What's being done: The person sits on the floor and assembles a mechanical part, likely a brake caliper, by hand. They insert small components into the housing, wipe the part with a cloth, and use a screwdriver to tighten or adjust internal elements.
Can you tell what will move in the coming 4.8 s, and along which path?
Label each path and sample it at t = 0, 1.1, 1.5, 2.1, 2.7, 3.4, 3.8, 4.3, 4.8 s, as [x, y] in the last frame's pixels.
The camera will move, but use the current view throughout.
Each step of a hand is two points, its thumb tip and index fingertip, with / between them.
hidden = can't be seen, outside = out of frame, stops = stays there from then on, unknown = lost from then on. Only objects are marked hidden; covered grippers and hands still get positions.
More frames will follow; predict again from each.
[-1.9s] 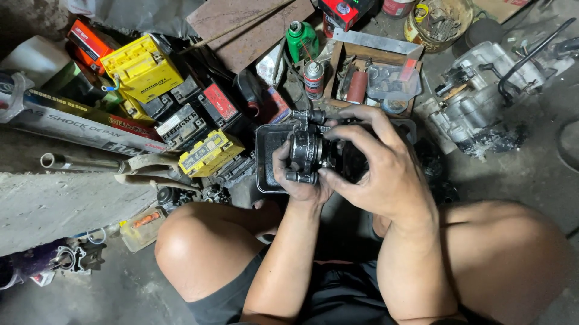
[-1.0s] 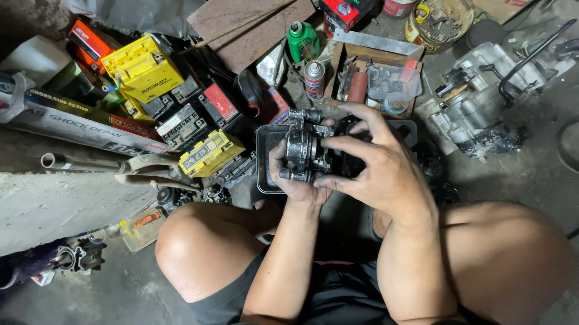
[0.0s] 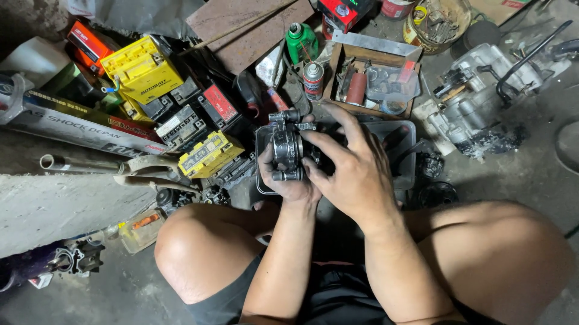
black brake caliper: [293, 148] [297, 152] [289, 147] [285, 150] [261, 146] [274, 142] [312, 146] [285, 138] [280, 140]
grey brake pad: hidden hidden hidden [318, 146] [330, 131] [379, 119] [372, 145] hidden hidden
left hand: [271, 149]/[292, 116] [278, 151]/[296, 123] [277, 147]/[295, 120] [269, 145]/[286, 119] [250, 141]/[268, 117] [261, 140]/[276, 120] [289, 135]/[304, 119] [273, 127]/[288, 114] [270, 128]/[284, 117]
right hand: [308, 164]/[306, 136] [315, 168]/[311, 145] [305, 169]/[301, 137] [324, 152]/[322, 141] [358, 140]/[354, 132] [393, 122]/[398, 119] [372, 146]/[375, 141] [390, 129]/[403, 118] [405, 137]/[415, 125]

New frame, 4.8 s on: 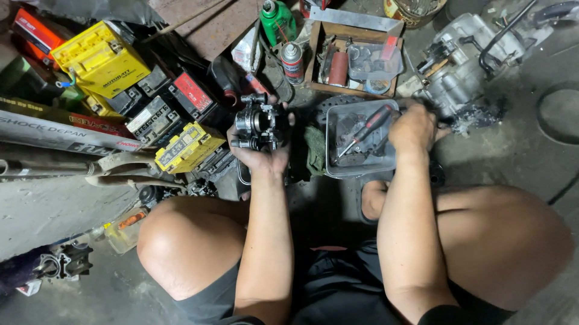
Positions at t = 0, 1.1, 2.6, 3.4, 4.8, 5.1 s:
black brake caliper: [258, 124] [265, 123] [303, 127] [303, 125] [255, 126] [260, 128]
red and black screwdriver: [365, 132] [365, 132] [370, 127] [350, 120] [351, 143] [351, 143]
left hand: [246, 112]/[261, 99] [255, 111]/[268, 102] [292, 112]/[302, 108] [289, 109]/[303, 104] [245, 116]/[266, 104] [249, 117]/[272, 104]
right hand: [390, 113]/[400, 100] [408, 119]/[408, 113] [367, 143]/[362, 132] [354, 142]/[354, 125] [370, 133]/[369, 124] [378, 126]/[380, 116]

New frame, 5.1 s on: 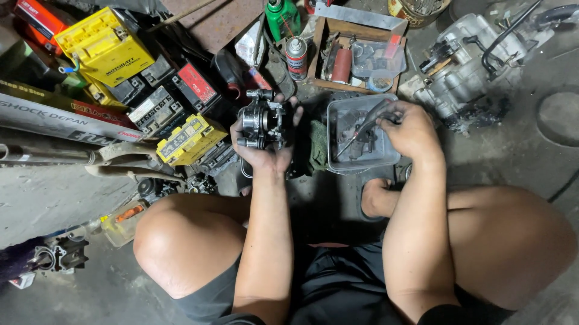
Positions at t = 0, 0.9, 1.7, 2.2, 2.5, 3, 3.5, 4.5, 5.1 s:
black brake caliper: [264, 121] [286, 121] [299, 124] [300, 123] [302, 123] [308, 125] [303, 125] [270, 119] [278, 122]
grey brake pad: [376, 116] [379, 115] [375, 118] [375, 118] [375, 118] [376, 117] [356, 102] [355, 79] [362, 87]
left hand: [253, 110]/[277, 98] [270, 112]/[296, 100] [279, 112]/[308, 99] [279, 113]/[306, 100] [281, 113]/[310, 101] [290, 113]/[314, 105] [283, 109]/[304, 99] [240, 108]/[273, 87] [239, 105]/[283, 85]
right hand: [380, 123]/[382, 114] [380, 119]/[391, 107] [361, 156]/[361, 155] [351, 147]/[352, 148] [340, 149]/[351, 139] [360, 140]/[361, 142] [378, 115]/[363, 91] [352, 80]/[354, 70] [375, 77]/[366, 65]

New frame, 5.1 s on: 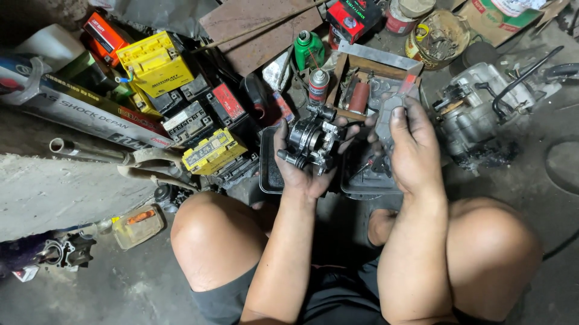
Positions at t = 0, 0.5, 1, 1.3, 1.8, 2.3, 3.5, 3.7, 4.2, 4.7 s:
black brake caliper: [313, 139] [322, 143] [335, 142] [350, 143] [331, 142] [339, 144] [341, 145] [339, 145] [346, 145] [346, 145]
grey brake pad: [387, 117] [363, 132] [366, 125] [385, 123] [380, 142] hidden hidden hidden hidden hidden
dark metal caliper bracket: hidden hidden hidden hidden hidden [390, 145] [400, 134] [403, 142] [392, 126] [379, 128]
left hand: [282, 120]/[321, 108] [288, 120]/[321, 110] [316, 127]/[326, 112] [330, 120]/[344, 116] [291, 111]/[322, 110] [306, 116]/[331, 114] [299, 116]/[328, 115] [293, 114]/[325, 114] [304, 122]/[329, 119] [301, 122]/[326, 117]
right hand: [402, 109]/[393, 99] [347, 140]/[350, 119] [349, 145]/[379, 111] [370, 145]/[386, 107] [380, 154]/[382, 141] [358, 169]/[355, 165] [394, 143]/[401, 152] [424, 132]/[416, 127] [412, 124]/[396, 120] [396, 129]/[385, 118]

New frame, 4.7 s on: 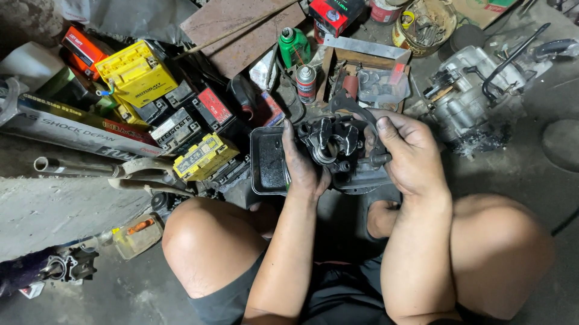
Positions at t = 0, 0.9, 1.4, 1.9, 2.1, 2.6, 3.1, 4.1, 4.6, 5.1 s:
black brake caliper: [332, 142] [317, 138] [315, 132] [306, 126] [308, 127] [311, 125] [311, 125] [313, 126] [316, 129] [313, 132]
dark metal caliper bracket: [365, 122] [340, 126] [315, 134] [311, 135] [311, 137] [313, 142] [317, 143] [316, 143] [313, 139] [309, 130]
left hand: [284, 122]/[310, 114] [275, 133]/[305, 109] [281, 139]/[296, 123] [272, 138]/[288, 111] [272, 139]/[288, 112] [271, 135]/[296, 109] [269, 129]/[293, 112] [268, 129]/[293, 114] [279, 124]/[299, 116] [276, 125]/[301, 120]
right hand: [379, 122]/[368, 111] [350, 137]/[356, 105] [320, 140]/[322, 126] [305, 146]/[340, 107] [297, 151]/[331, 104] [318, 156]/[310, 132] [307, 155]/[339, 94] [311, 154]/[335, 115] [311, 153]/[303, 130] [321, 138]/[309, 126]

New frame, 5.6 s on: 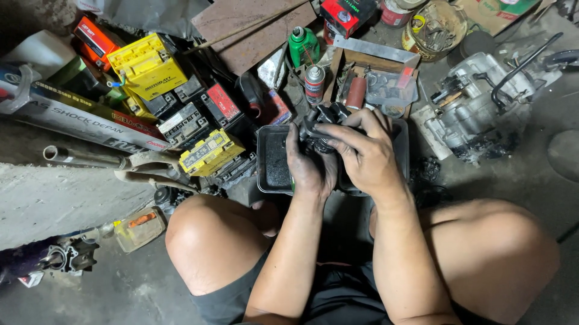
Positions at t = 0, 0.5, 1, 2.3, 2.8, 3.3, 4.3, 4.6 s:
black brake caliper: [326, 128] [330, 129] [332, 128] [319, 127] [317, 128] [342, 129] [374, 125] [373, 130]
dark metal caliper bracket: [319, 130] [324, 125] [327, 132] [321, 149] [319, 151] [340, 155] [333, 137] [331, 146]
left hand: [288, 121]/[312, 117] [293, 122]/[313, 121] [295, 123]/[321, 118] [282, 132]/[295, 109] [280, 123]/[300, 105] [306, 129]/[309, 106] [359, 159]/[330, 91] [355, 161]/[333, 100]
right hand: [327, 138]/[318, 128] [337, 131]/[324, 119] [324, 153]/[327, 123] [350, 135]/[342, 115] [336, 145]/[343, 106] [360, 128]/[349, 131] [375, 132]/[383, 93] [381, 142]/[378, 100]

